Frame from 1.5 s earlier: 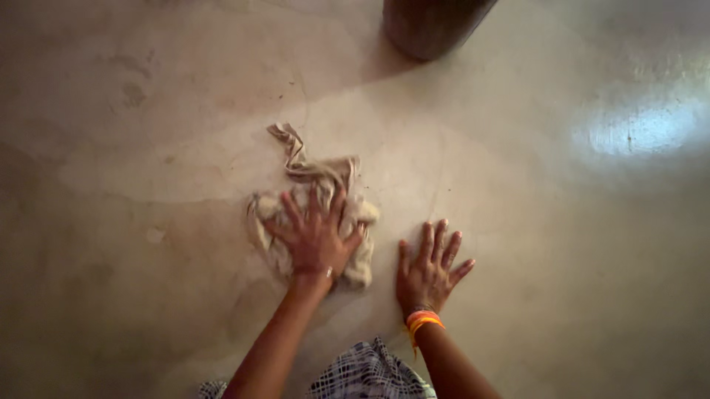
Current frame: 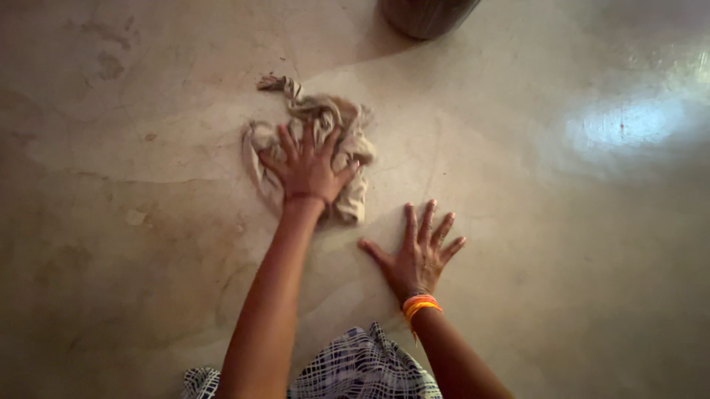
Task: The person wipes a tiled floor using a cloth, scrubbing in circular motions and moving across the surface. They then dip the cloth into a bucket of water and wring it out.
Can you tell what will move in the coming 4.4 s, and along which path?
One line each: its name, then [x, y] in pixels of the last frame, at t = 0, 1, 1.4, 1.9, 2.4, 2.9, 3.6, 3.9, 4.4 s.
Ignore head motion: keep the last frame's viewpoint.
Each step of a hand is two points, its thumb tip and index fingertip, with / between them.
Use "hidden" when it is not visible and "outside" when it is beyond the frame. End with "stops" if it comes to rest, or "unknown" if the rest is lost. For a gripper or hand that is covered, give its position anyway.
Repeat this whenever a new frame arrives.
beige cleaning cloth: [313, 153] [310, 182] [298, 227] [297, 238] [354, 226] [239, 122] [315, 255] [399, 186] [395, 141]
left hand: [358, 169]/[334, 126] [354, 200]/[327, 156] [344, 252]/[316, 209] [341, 266]/[318, 223] [418, 265]/[406, 220] [274, 108]/[248, 82] [369, 251]/[341, 215] [440, 203]/[430, 160] [423, 172]/[428, 132]
right hand: [361, 244]/[413, 204] [393, 222]/[406, 222] [417, 233]/[405, 219] [416, 260]/[426, 236] [431, 267]/[463, 234] [429, 272]/[459, 238] [434, 272]/[465, 238] [432, 277]/[458, 247] [426, 279]/[455, 247]

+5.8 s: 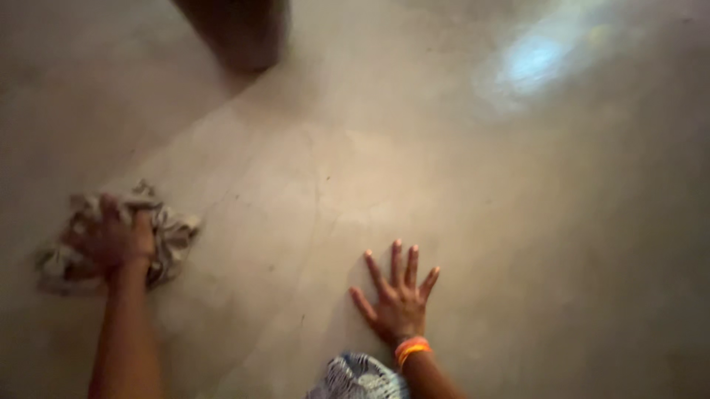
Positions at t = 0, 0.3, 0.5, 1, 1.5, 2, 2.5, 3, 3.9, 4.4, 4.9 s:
beige cleaning cloth: [120, 238] [110, 322] [174, 325] [278, 210] [71, 304] [204, 319] [323, 273] [57, 387] [298, 232] [94, 272] [250, 331]
left hand: [147, 211]/[105, 197] [139, 288]/[94, 283] [223, 293]/[178, 274] [326, 213]/[304, 170] [97, 274]/[33, 275] [243, 286]/[200, 275] [358, 296]/[341, 251] [74, 344]/[20, 346] [332, 242]/[320, 203] [122, 254]/[77, 238] [305, 330]/[276, 290]
right hand: [353, 290]/[369, 251] [354, 289]/[370, 251] [354, 291]/[371, 253] [360, 287]/[368, 254] [364, 282]/[372, 249] [368, 278]/[377, 245] [373, 277]/[377, 247] [374, 278]/[379, 246] [363, 279]/[366, 249] stops

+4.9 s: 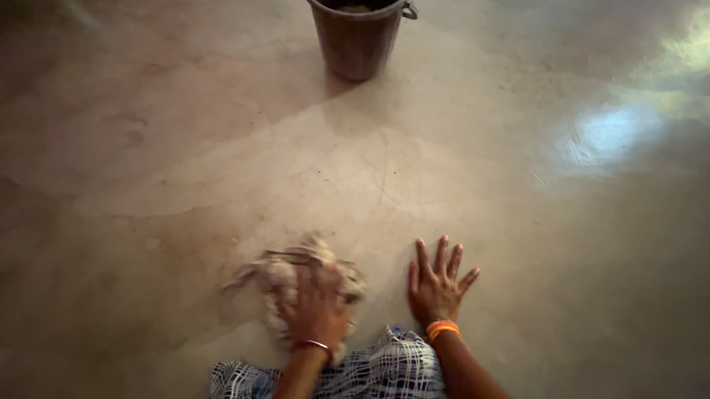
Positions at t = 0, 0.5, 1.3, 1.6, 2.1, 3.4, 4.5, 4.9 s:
beige cleaning cloth: [308, 290] [328, 197] [339, 244] [339, 266] [275, 177] [339, 236] [252, 286] [147, 223]
left hand: [354, 301]/[336, 260] [366, 201]/[344, 168] [367, 276]/[364, 232] [379, 303]/[377, 255] [306, 175]/[286, 142] [381, 247]/[367, 207] [287, 290]/[258, 252] [173, 215]/[140, 192]
right hand: [412, 265]/[421, 240] [401, 267]/[410, 240] [408, 260]/[415, 234] [407, 261]/[414, 235] [399, 265]/[406, 238] [400, 259]/[407, 234] [376, 235]/[391, 222] [239, 214]/[261, 189]

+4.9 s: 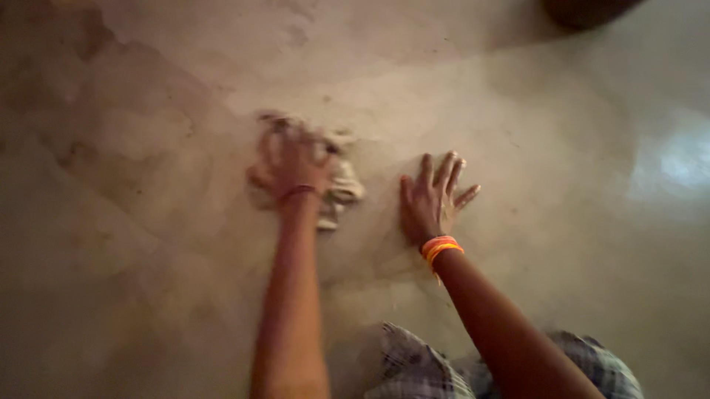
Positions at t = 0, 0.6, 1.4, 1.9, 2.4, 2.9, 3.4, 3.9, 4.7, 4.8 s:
beige cleaning cloth: [305, 166] [211, 264] [245, 79] [156, 171] [236, 290] [198, 146] [247, 202] [231, 311] [201, 195] [206, 230]
left hand: [333, 164]/[302, 131] [234, 245]/[180, 236] [273, 60]/[244, 34] [166, 147]/[117, 144] [255, 270]/[209, 255] [222, 124]/[175, 105] [284, 207]/[261, 165] [264, 344]/[257, 286] [234, 197]/[199, 160] [240, 229]/[208, 193]
right hand: [405, 178]/[430, 156] [384, 185]/[414, 160] [380, 194]/[410, 168] [383, 188]/[412, 162] [386, 187]/[415, 162] [383, 188]/[411, 163] [385, 185]/[414, 160] [384, 191]/[415, 166] [381, 184]/[410, 158] [383, 186]/[411, 160]

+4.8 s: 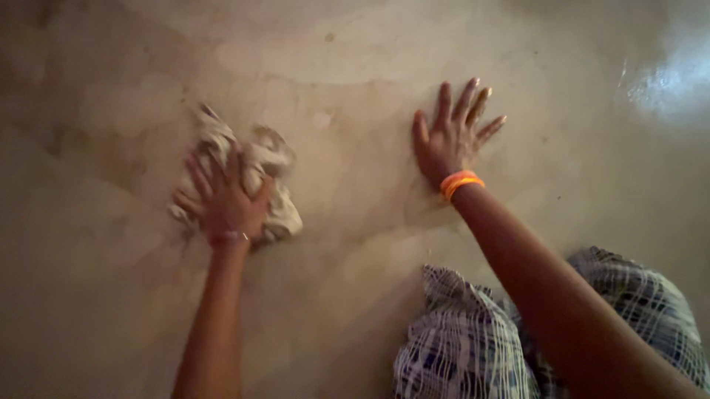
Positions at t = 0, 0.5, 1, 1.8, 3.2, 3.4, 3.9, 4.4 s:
beige cleaning cloth: [236, 183] [206, 215] [126, 133] [243, 336] [208, 388] [182, 378] [36, 266] [106, 333]
left hand: [271, 179]/[232, 144] [243, 212]/[198, 171] [151, 113]/[95, 83] [280, 346]/[249, 300] [255, 384]/[209, 354] [234, 373]/[179, 336] [72, 242]/[0, 229] [117, 302]/[53, 320]
right hand: [420, 117]/[448, 85] [306, 195]/[322, 154] [304, 192]/[321, 150] [300, 198]/[318, 155] [295, 204]/[316, 161] [293, 206]/[314, 161] stops

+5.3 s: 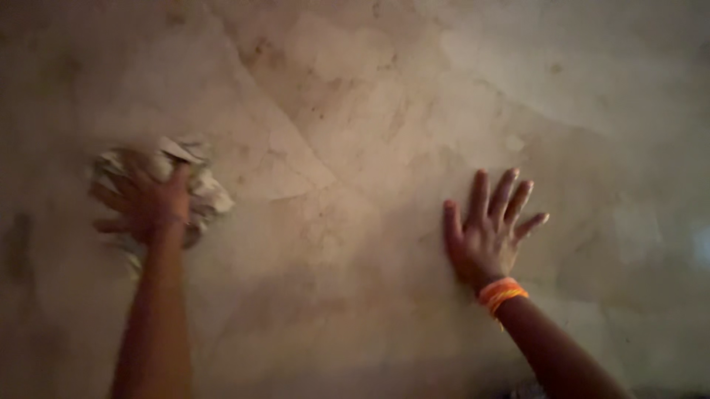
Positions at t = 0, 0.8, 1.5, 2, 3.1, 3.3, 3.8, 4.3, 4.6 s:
beige cleaning cloth: [161, 197] [348, 293] [317, 101] [374, 67] [408, 288] [453, 204] [447, 105] [453, 314] [393, 361]
left hand: [189, 162]/[118, 152] [394, 292]/[355, 255] [365, 94]/[320, 48] [428, 71]/[404, 22] [434, 346]/[456, 286] [491, 242]/[520, 178] [496, 112]/[461, 51] [479, 358]/[495, 301] outside/[432, 350]
right hand: [449, 203]/[486, 170] [449, 212]/[487, 179] [457, 219]/[496, 184] [457, 218]/[495, 183] [569, 271]/[610, 233] [568, 266]/[608, 227] [564, 264]/[603, 226] [642, 267]/[641, 247] outside

